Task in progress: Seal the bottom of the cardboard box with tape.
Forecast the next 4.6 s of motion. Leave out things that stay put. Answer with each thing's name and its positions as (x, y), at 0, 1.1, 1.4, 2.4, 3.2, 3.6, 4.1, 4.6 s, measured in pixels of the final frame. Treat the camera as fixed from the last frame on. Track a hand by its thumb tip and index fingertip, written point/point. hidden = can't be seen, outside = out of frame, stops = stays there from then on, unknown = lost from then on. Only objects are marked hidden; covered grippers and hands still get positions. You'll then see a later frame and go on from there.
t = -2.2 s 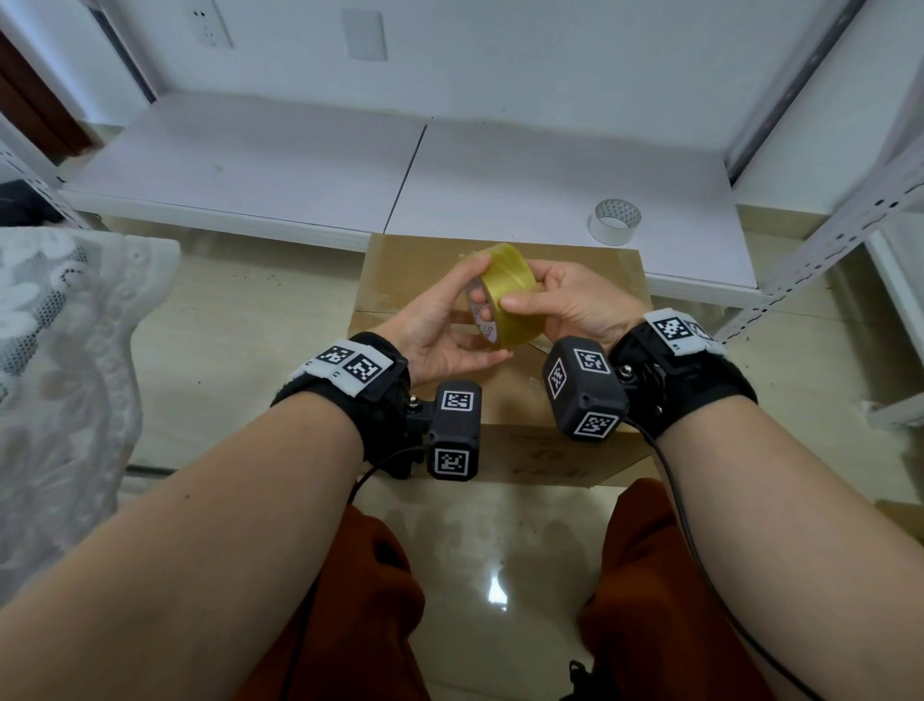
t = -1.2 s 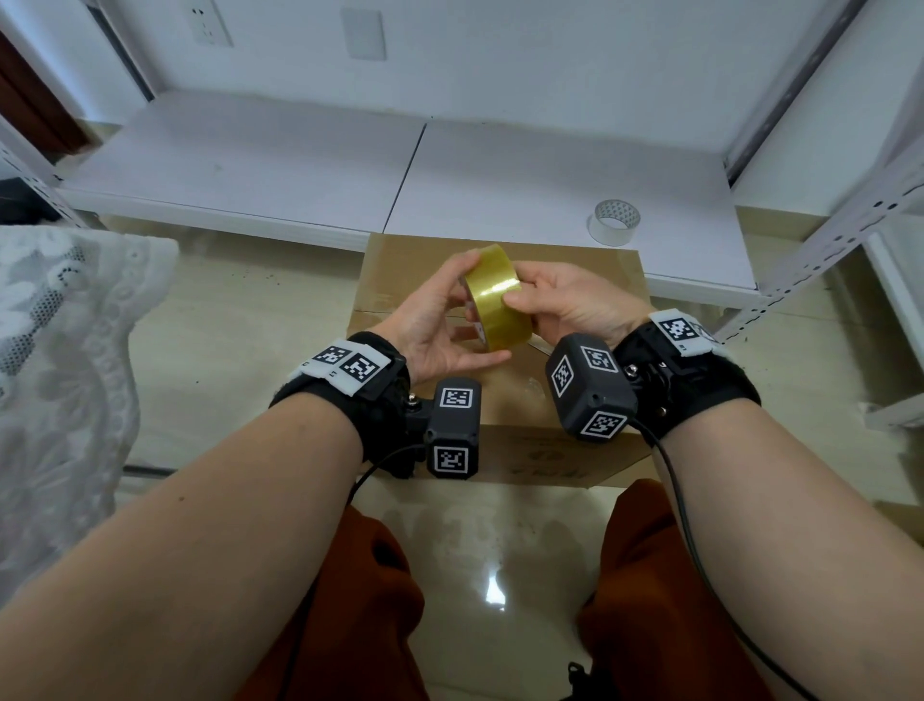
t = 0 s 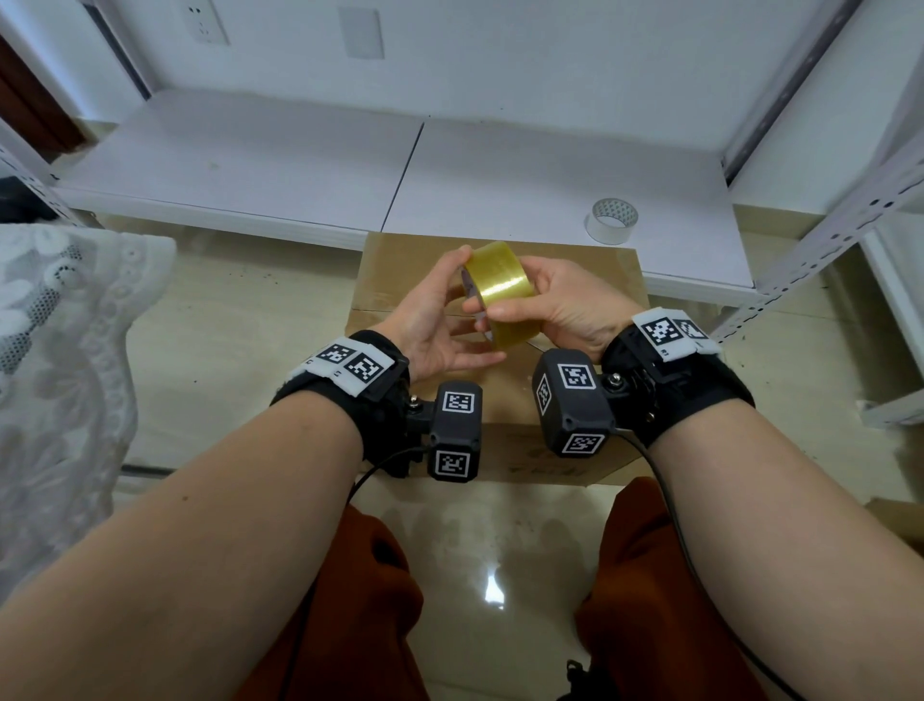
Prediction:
yellowish roll of packing tape: (501, 293) (509, 298) (508, 305) (502, 311) (501, 304) (490, 318) (478, 350) (513, 330)
left hand: (479, 255)/(491, 289) (498, 261)/(502, 293) (493, 262)/(516, 309) (500, 269)/(510, 313) (487, 259)/(501, 295) (493, 277)/(500, 308) (489, 366)/(484, 325) (547, 363)/(499, 307)
right hand: (489, 315)/(474, 279) (500, 290)/(476, 278) (492, 305)/(471, 286) (469, 307)/(469, 318) (483, 290)/(475, 299) (484, 292)/(478, 310) (479, 322)/(473, 350) (510, 311)/(510, 322)

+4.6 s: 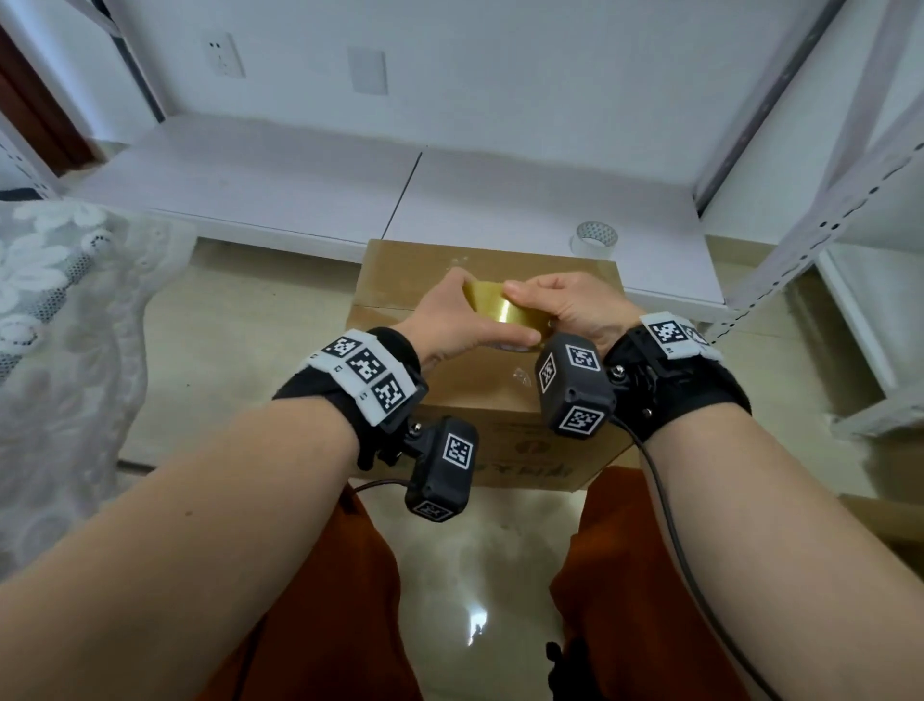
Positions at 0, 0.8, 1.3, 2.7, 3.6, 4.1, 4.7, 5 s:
yellowish roll of packing tape: (505, 311) (497, 316) (502, 326) (505, 335) (496, 342) stops
left hand: (535, 338)/(492, 293) (516, 293)/(491, 309) (507, 291)/(509, 303) (514, 313)/(524, 325) (521, 292)/(509, 323) (520, 295)/(509, 313) (506, 276)/(512, 310) (511, 284)/(510, 316)
right hand: (503, 291)/(502, 304) (489, 259)/(485, 287) (502, 252)/(492, 297) (510, 257)/(530, 304) (516, 243)/(522, 310) (524, 235)/(516, 307) (522, 232)/(516, 305) (518, 237)/(510, 312)

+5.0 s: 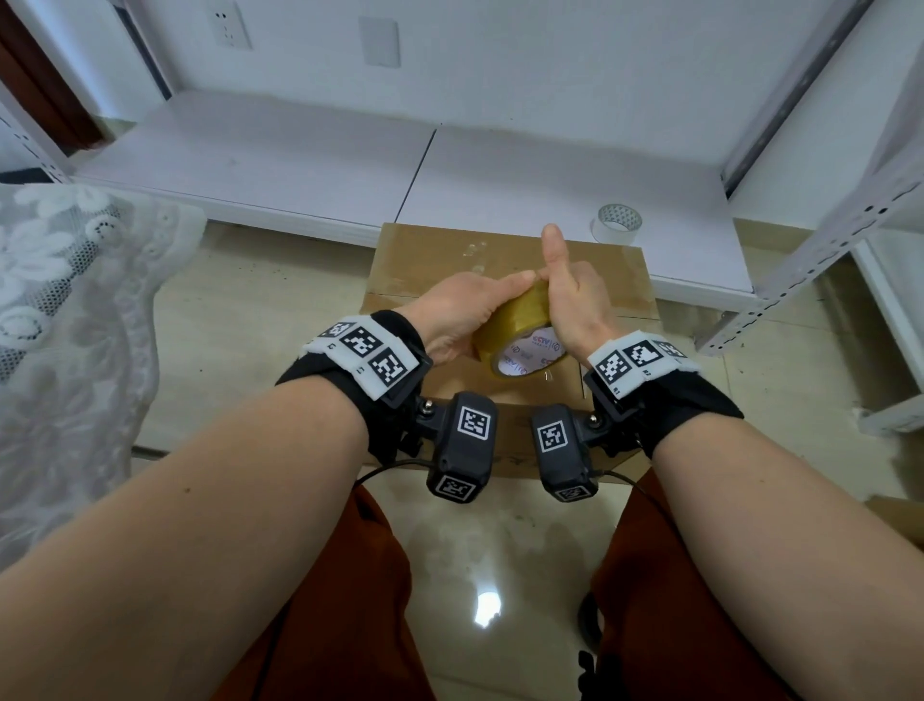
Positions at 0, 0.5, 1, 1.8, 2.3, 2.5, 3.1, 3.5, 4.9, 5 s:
yellowish roll of packing tape: (520, 331) (509, 340) (514, 336) (508, 337) (506, 340) (507, 334) (504, 335) (498, 339) (503, 336) (504, 335)
left hand: (537, 275)/(534, 308) (540, 270)/(524, 314) (536, 271)/(530, 311) (524, 345)/(531, 336) (518, 346)/(530, 335) (517, 345)/(528, 333) (517, 340)/(525, 332) (517, 341)/(522, 331) (520, 333)/(525, 327) (520, 334)/(525, 326)
right hand: (545, 224)/(533, 303) (528, 236)/(533, 315) (537, 232)/(534, 310) (511, 268)/(516, 297) (504, 306)/(495, 303) (516, 287)/(500, 292) (508, 295)/(497, 300) (504, 295)/(492, 302) (502, 290)/(498, 291) (504, 288)/(496, 292)

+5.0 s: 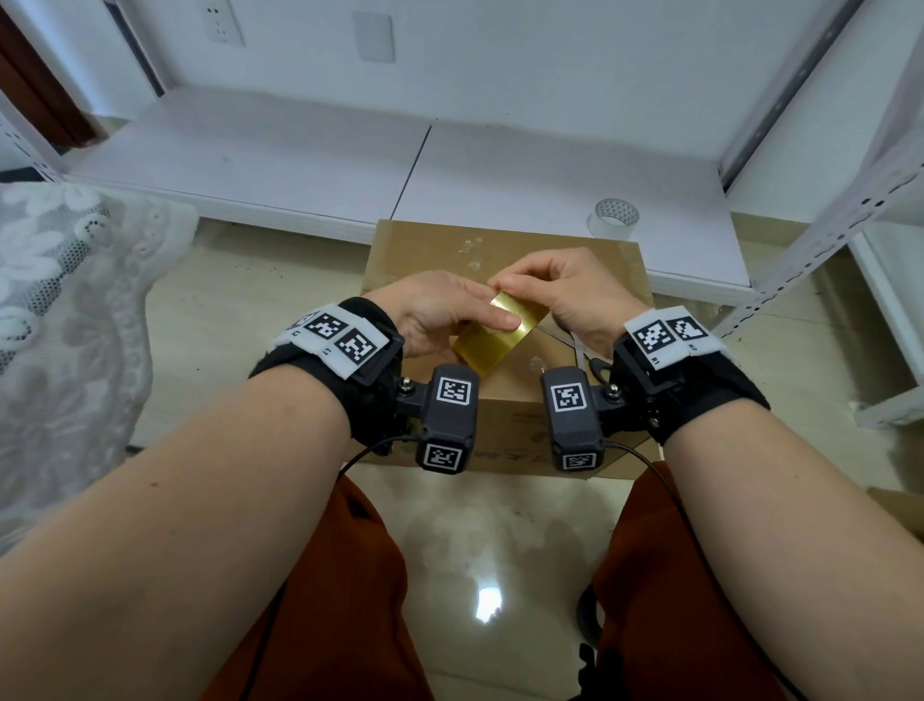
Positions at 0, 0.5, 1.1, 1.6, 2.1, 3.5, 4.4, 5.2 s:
left hand: (515, 330)/(520, 322) (515, 334)/(521, 324) (513, 333)/(519, 331) (515, 336)/(517, 331) (516, 335)/(523, 328) (509, 351)/(526, 333) (513, 349)/(521, 335) (501, 352)/(511, 341)
right hand: (499, 284)/(491, 288) (500, 292)/(489, 291) (500, 290)/(477, 299) (505, 299)/(486, 301) (505, 289)/(495, 297) (482, 313)/(483, 311) (478, 315)/(479, 303) (490, 326)/(478, 311)

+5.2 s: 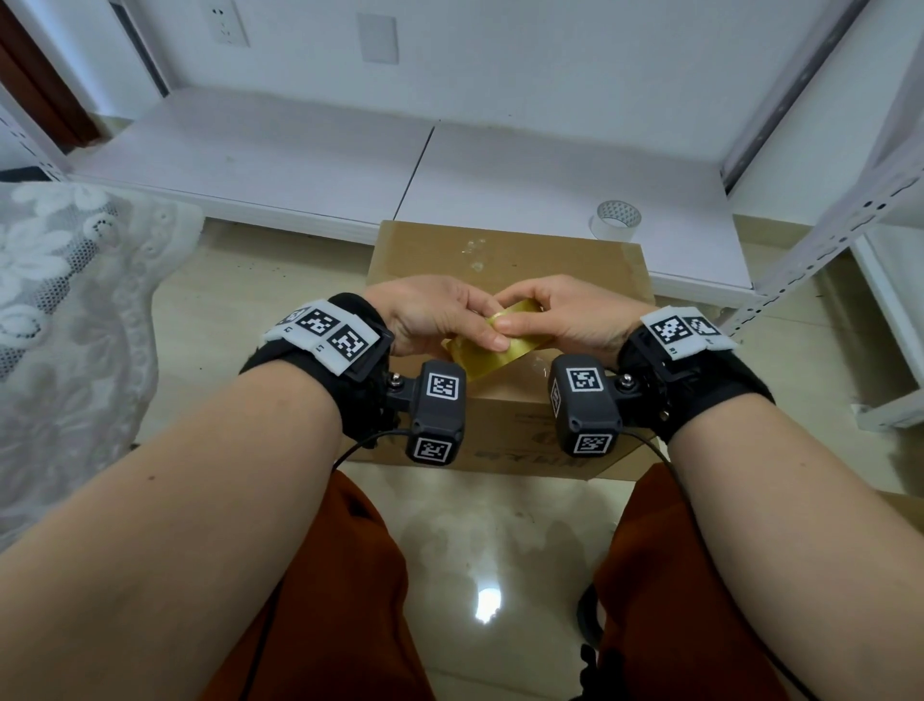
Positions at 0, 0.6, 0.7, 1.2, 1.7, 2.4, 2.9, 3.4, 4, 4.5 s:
yellowish roll of packing tape: (495, 337) (494, 336) (497, 333) (502, 303) (499, 301) (496, 304) (491, 305) (485, 307) (483, 312) (485, 323)
left hand: (504, 353)/(514, 342) (502, 352)/(514, 342) (504, 349)/(515, 342) (516, 263)/(499, 293) (507, 268)/(499, 300) (504, 273)/(497, 299) (500, 277)/(492, 301) (496, 275)/(488, 302) (494, 280)/(482, 306) (497, 295)/(487, 306)
right hand: (493, 327)/(481, 312) (491, 323)/(481, 312) (495, 320)/(482, 310) (502, 273)/(494, 282) (502, 289)/(497, 288) (500, 298)/(492, 293) (496, 309)/(487, 294) (486, 316)/(483, 298) (478, 329)/(481, 310) (495, 291)/(490, 312)

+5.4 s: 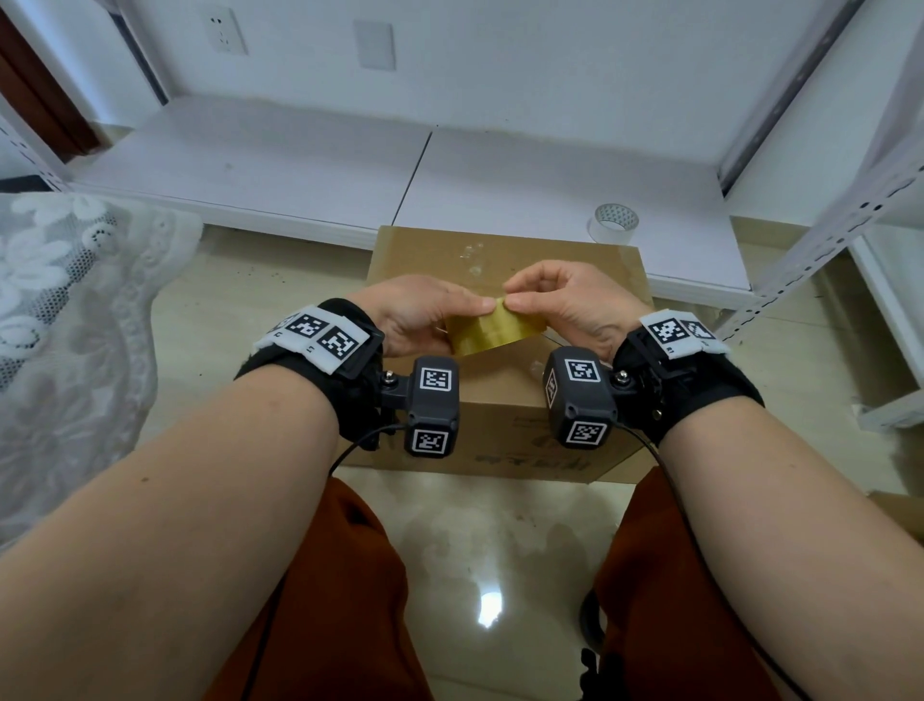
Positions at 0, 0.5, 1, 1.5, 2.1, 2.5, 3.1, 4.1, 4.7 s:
yellowish roll of packing tape: (495, 325) (495, 336) (495, 338) (494, 338) (495, 338) (488, 338) (479, 352) (486, 339) (486, 341)
left hand: (494, 312)/(497, 322) (501, 333)/(493, 334) (506, 334)/(498, 338) (508, 332)/(499, 338) (509, 345)/(495, 345) (510, 336)/(491, 344) (514, 341)/(496, 345) (506, 338)/(502, 333) (507, 338)/(504, 338)
right hand: (503, 312)/(507, 295) (504, 306)/(517, 295) (509, 295)/(507, 299) (501, 299)/(507, 297) (527, 279)/(524, 287) (498, 302)/(501, 296) (504, 295)/(501, 306) (524, 273)/(513, 281) (495, 291)/(493, 297)

